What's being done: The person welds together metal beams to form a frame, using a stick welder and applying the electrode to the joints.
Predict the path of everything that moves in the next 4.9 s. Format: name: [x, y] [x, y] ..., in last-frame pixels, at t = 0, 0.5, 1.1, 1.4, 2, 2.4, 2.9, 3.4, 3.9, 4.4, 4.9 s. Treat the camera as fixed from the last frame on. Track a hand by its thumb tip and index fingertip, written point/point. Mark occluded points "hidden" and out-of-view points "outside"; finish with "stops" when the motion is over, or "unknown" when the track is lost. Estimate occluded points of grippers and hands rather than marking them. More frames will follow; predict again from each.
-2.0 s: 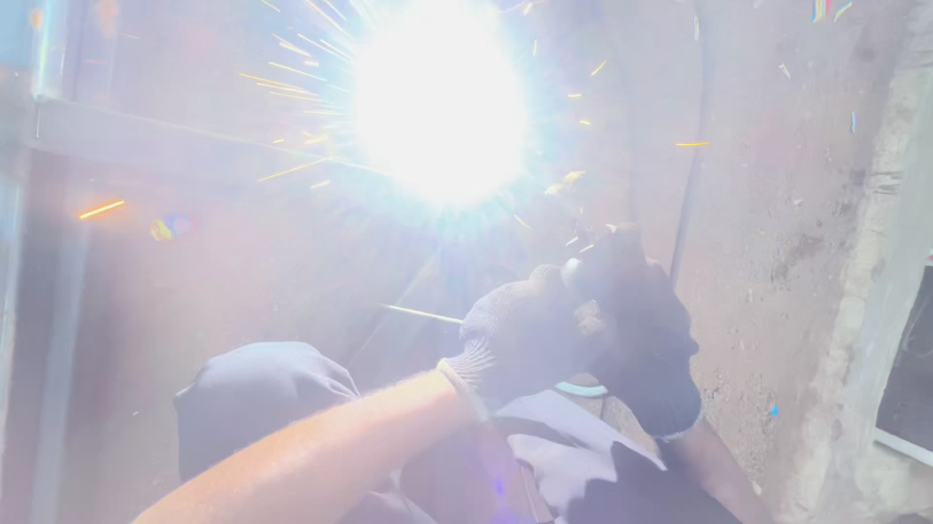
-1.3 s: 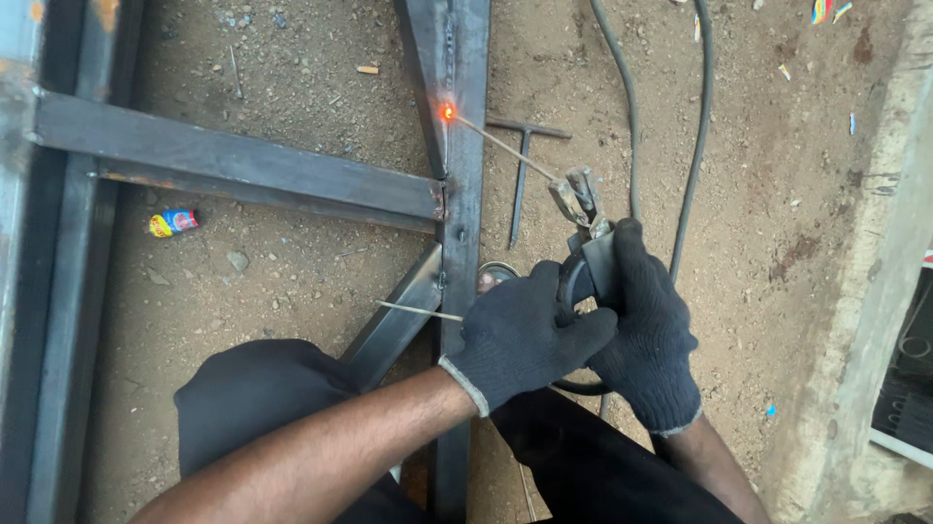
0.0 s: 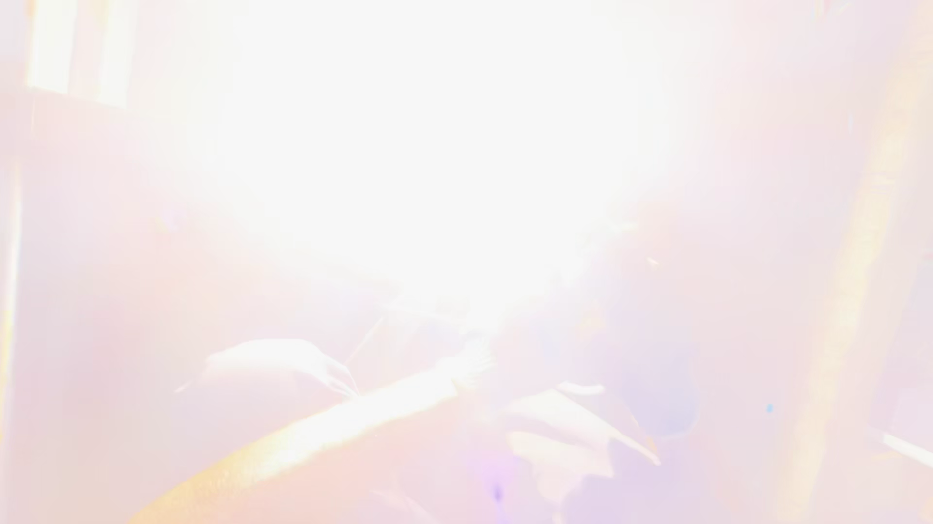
left hand: [610, 332]/[562, 311] [594, 325]/[582, 312] [614, 332]/[559, 308] [603, 327]/[555, 311] [608, 337]/[555, 314] [603, 328]/[557, 313] [613, 333]/[553, 304] [594, 337]/[574, 320] [612, 337]/[554, 314] [590, 325]/[557, 302] [610, 334]/[553, 314]
right hand: [561, 306]/[619, 232] [565, 310]/[619, 231] [567, 305]/[626, 230] [560, 294]/[604, 236] [568, 309]/[624, 235] [560, 300]/[600, 238] [577, 298]/[621, 232] [560, 285]/[584, 251] [564, 300]/[620, 224] [562, 303]/[579, 271] [565, 319]/[619, 234]

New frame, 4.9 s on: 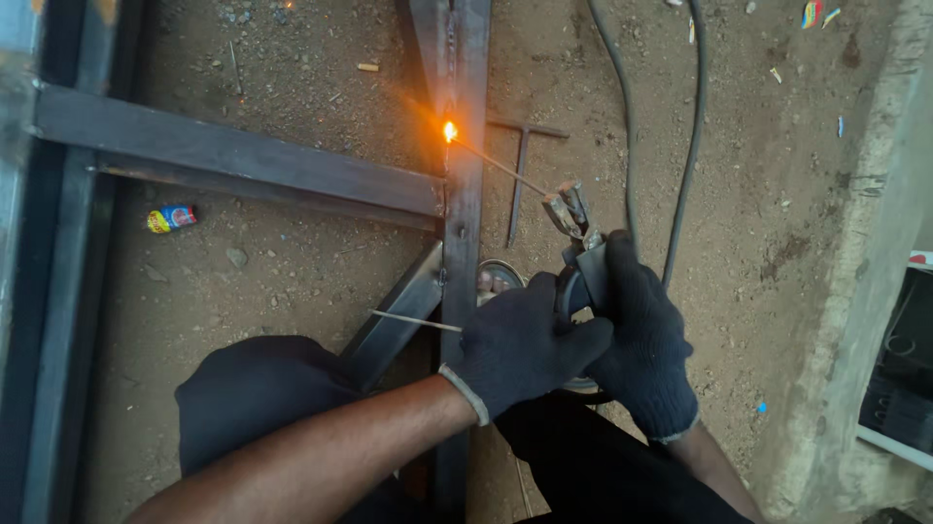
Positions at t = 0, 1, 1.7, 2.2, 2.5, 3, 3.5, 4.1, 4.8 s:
left hand: [609, 335]/[553, 315] [603, 330]/[552, 312] [607, 336]/[553, 316] [590, 335]/[583, 299] [599, 341]/[545, 322] [597, 331]/[555, 304] [610, 335]/[553, 314] [581, 331]/[596, 295] [608, 334]/[550, 315]
right hand: [564, 320]/[619, 235] [564, 315]/[612, 242] [561, 319]/[602, 256] [550, 305]/[578, 258] [560, 309]/[619, 233] [564, 308]/[594, 248] [565, 309]/[617, 234] [573, 309]/[573, 274] [556, 316]/[609, 233]

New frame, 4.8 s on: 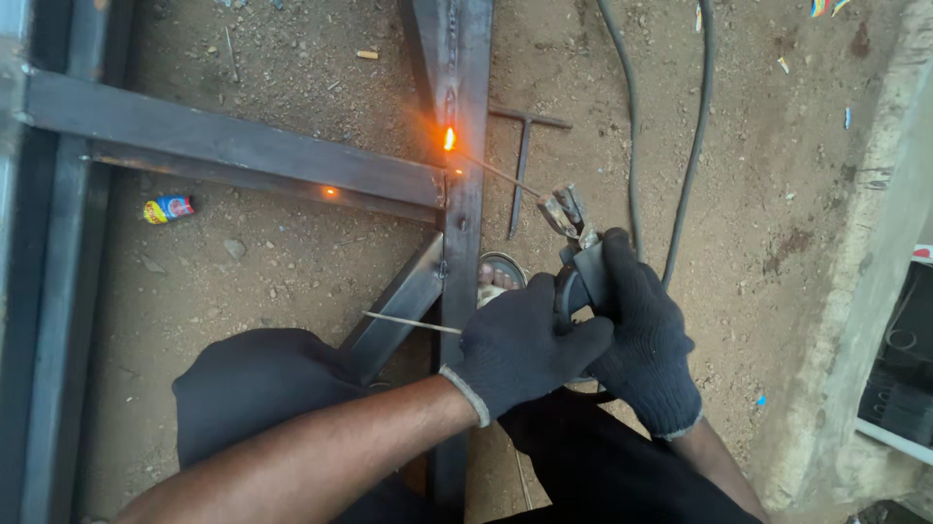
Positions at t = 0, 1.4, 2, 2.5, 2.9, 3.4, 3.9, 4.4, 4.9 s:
welding electrode holder with clamped rod: [589, 263] [585, 264] [585, 263] [583, 262] [586, 265] [587, 267] [605, 255] [608, 239] [527, 222]
thin spare welding rod: [414, 322] [413, 325] [412, 323] [411, 323] [412, 325] [415, 326] [422, 314] [434, 308] [389, 308]
left hand: [610, 334]/[551, 314] [593, 323]/[546, 295] [605, 333]/[553, 319] [598, 321]/[561, 290] [604, 338]/[549, 321] [594, 320]/[552, 308] [612, 325]/[563, 298] [601, 281]/[570, 272] [543, 220]/[518, 227]
right hand: [558, 316]/[611, 231] [558, 294]/[571, 272] [554, 317]/[604, 232] [569, 312]/[571, 271] [560, 324]/[611, 233] [569, 313]/[567, 270] [571, 309]/[639, 228] [542, 347]/[637, 243] [598, 200]/[618, 172]

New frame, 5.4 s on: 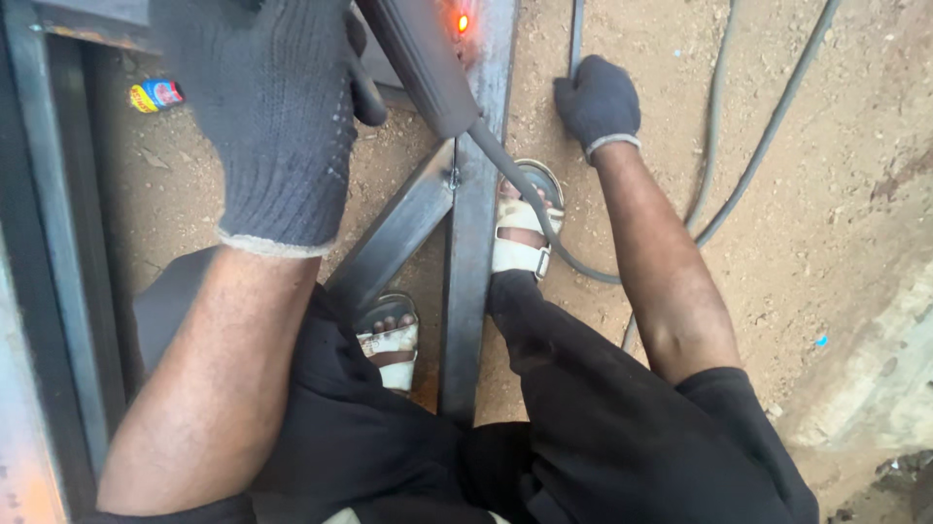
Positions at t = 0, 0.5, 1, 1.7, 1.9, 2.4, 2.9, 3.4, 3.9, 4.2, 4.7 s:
welding electrode holder with clamped rod: [408, 36] [408, 65] [446, 60] [406, 12] [412, 16] outside outside [416, 2] [436, 9] [550, 86] [650, 50]
T-shaped metal chipping hammer: [577, 32] [601, 43] [553, 83] [542, 25] outside outside outside outside outside outside [595, 15]
left hand: outside/[340, 14] outside/[367, 40] [382, 10]/[386, 30] outside/[350, 11] outside/[351, 22] outside outside/[340, 3] outside/[345, 29] outside/[368, 24] [493, 38]/[498, 40] [593, 130]/[550, 55]
right hand: [559, 80]/[581, 87] [618, 78]/[614, 80] [574, 103]/[596, 104] [572, 14]/[591, 27] [581, 16]/[605, 37] outside outside outside [657, 10]/[639, 60] [642, 91]/[643, 56] [591, 137]/[698, 48]

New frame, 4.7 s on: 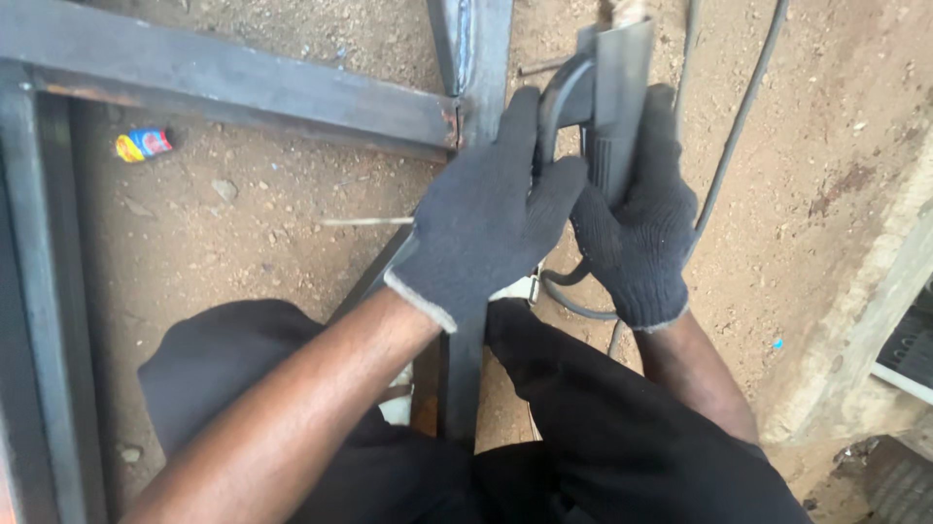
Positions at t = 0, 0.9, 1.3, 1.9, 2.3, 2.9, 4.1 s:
left hand: [577, 163]/[533, 101] [552, 192]/[545, 57] [565, 184]/[532, 134] [553, 196]/[539, 73] [558, 194]/[529, 162] [554, 197]/[526, 168] [557, 187]/[540, 107]
right hand: [572, 168]/[657, 91] [571, 161]/[657, 70] [576, 173]/[659, 87] [566, 174]/[639, 84] [579, 181]/[659, 96] [579, 182]/[657, 102] [574, 175]/[626, 110]

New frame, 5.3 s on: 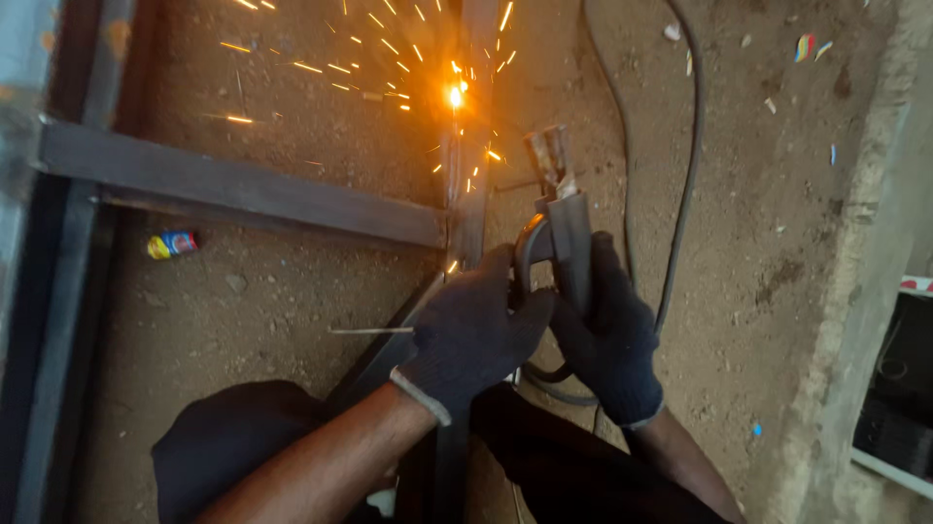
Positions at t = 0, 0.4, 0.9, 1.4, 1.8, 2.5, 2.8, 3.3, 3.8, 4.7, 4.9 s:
welding electrode holder with clamped rod: [569, 233] [533, 246] [458, 249] [404, 245] [407, 241] [440, 248] [453, 253] stops
T-shaped metal chipping hammer: [522, 189] [522, 189] [522, 189] [535, 214] [550, 203] [531, 219] [507, 224] [498, 217] [509, 211] [495, 210] [509, 207]
thin spare welding rod: [372, 330] [370, 334] [333, 353] hidden hidden hidden [309, 306] hidden hidden [310, 316] [310, 314]
left hand: [542, 304]/[515, 280] [500, 297]/[490, 285] [434, 266]/[422, 235] [364, 216]/[362, 218] [368, 230]/[363, 229] [409, 240]/[398, 259] [418, 257]/[408, 268] [414, 257]/[411, 253] [420, 255]/[410, 251] stops
right hand: [554, 299]/[603, 240] [578, 280]/[571, 253] [530, 217]/[556, 205] [532, 223]/[547, 225] [551, 207]/[549, 217] [535, 226]/[506, 244] [489, 233]/[482, 247] [480, 239]/[485, 220] [501, 215]/[493, 222] [498, 216]/[484, 243] [498, 214]/[490, 227]

